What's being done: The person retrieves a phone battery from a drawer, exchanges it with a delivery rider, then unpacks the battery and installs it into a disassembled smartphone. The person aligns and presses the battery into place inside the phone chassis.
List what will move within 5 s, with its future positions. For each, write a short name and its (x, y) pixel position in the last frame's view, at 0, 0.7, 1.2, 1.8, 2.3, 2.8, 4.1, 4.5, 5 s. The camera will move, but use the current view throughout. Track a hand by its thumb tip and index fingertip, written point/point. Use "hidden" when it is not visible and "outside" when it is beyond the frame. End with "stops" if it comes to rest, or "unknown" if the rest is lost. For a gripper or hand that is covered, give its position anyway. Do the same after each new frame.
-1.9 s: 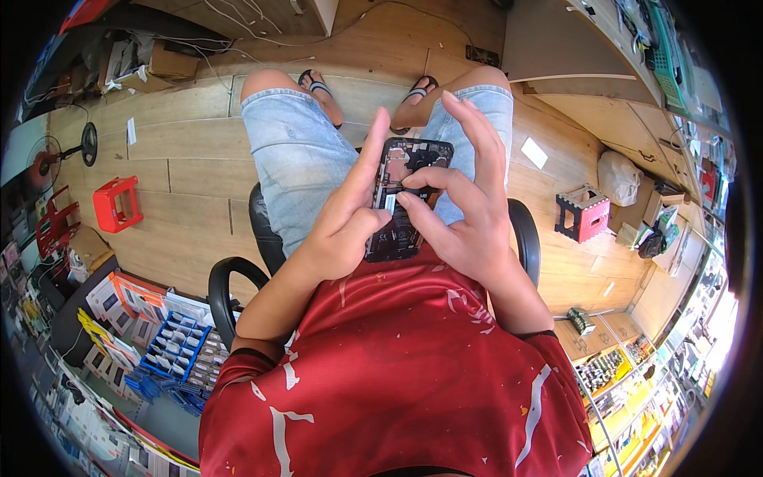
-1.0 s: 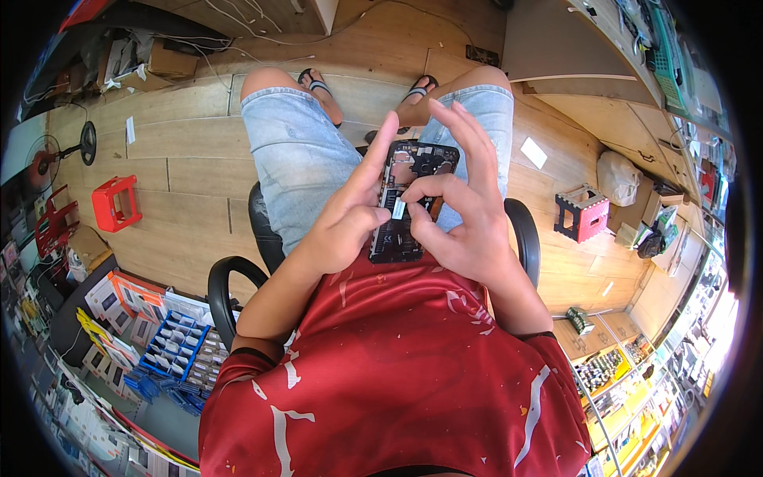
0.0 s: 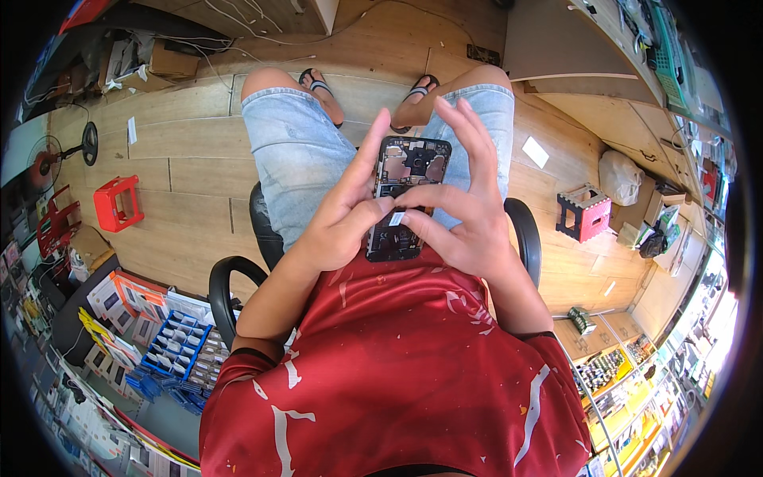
disassembled black smartphone with battery: (404, 197) (408, 196) (406, 199) (407, 197) (411, 201) (416, 202) (422, 198) (425, 202) (424, 208)
left hand: (385, 210)/(387, 118) (390, 199)/(383, 116) (386, 199)/(381, 117) (388, 201)/(381, 119) (394, 205)/(381, 126) (397, 204)/(388, 126) (404, 219)/(409, 138) (405, 221)/(412, 136) (398, 226)/(419, 132)
right hand: (412, 213)/(411, 195) (416, 197)/(422, 186) (412, 199)/(416, 187) (414, 197)/(429, 186) (412, 201)/(434, 196) (415, 204)/(441, 196) (430, 204)/(440, 197) (434, 206)/(465, 181) (430, 210)/(459, 176)

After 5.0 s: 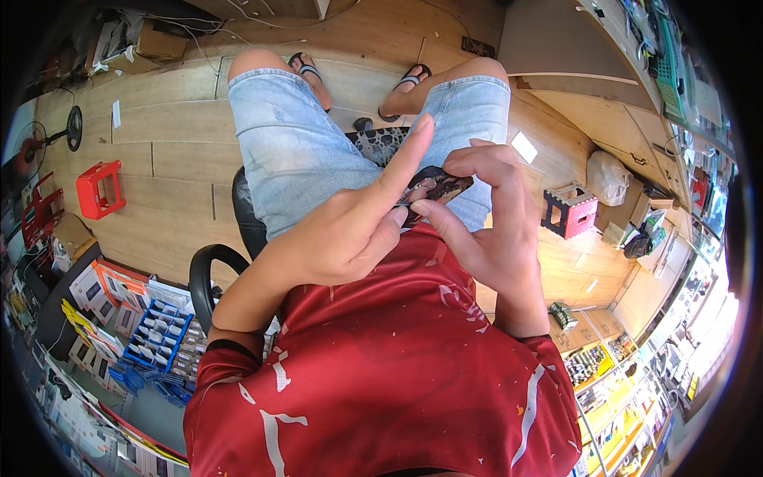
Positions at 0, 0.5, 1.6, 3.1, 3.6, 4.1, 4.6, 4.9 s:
disassembled black smartphone with battery: (420, 199) (415, 210) (429, 213) (443, 237) (443, 232) (431, 232) stops
left hand: (390, 216)/(419, 118) (399, 230)/(412, 121) (397, 229)/(432, 148) (402, 253)/(433, 208) (401, 248)/(433, 204) (397, 256)/(427, 185) (396, 243)/(429, 177) (395, 245)/(427, 171)
right hand: (425, 201)/(460, 166) (425, 204)/(464, 167) (429, 221)/(462, 182) (437, 244)/(466, 221) (434, 239)/(464, 217) (433, 238)/(471, 216) (425, 242)/(466, 218) (423, 241)/(463, 222)

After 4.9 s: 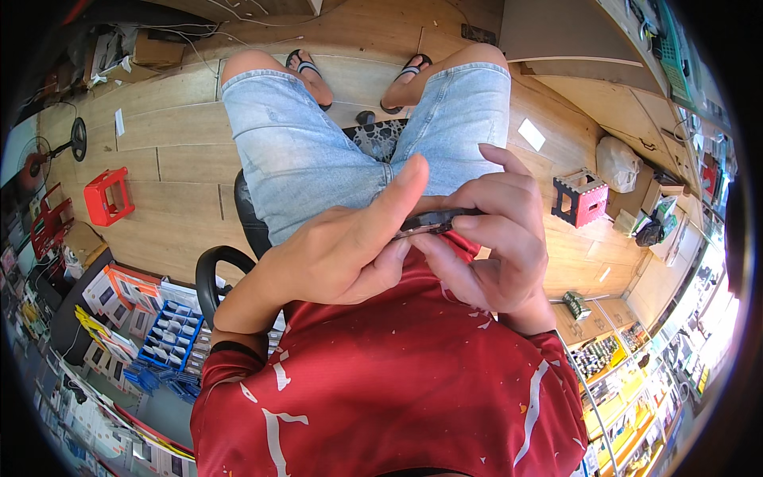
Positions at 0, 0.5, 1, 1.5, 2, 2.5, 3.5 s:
disassembled black smartphone with battery: (424, 225) (420, 221) (363, 157) (352, 153) (328, 156) (367, 158) (369, 162)
left hand: (389, 243)/(414, 166) (388, 241)/(403, 144) (348, 144)/(303, 67) (274, 174)/(363, 81) (310, 178)/(346, 126) (371, 184)/(377, 121) (388, 189)/(373, 141)
right hand: (415, 238)/(451, 219) (417, 231)/(436, 216) (417, 194)/(438, 139) (403, 192)/(389, 171) (412, 174)/(397, 172) (396, 172)/(375, 134) (402, 187)/(383, 153)

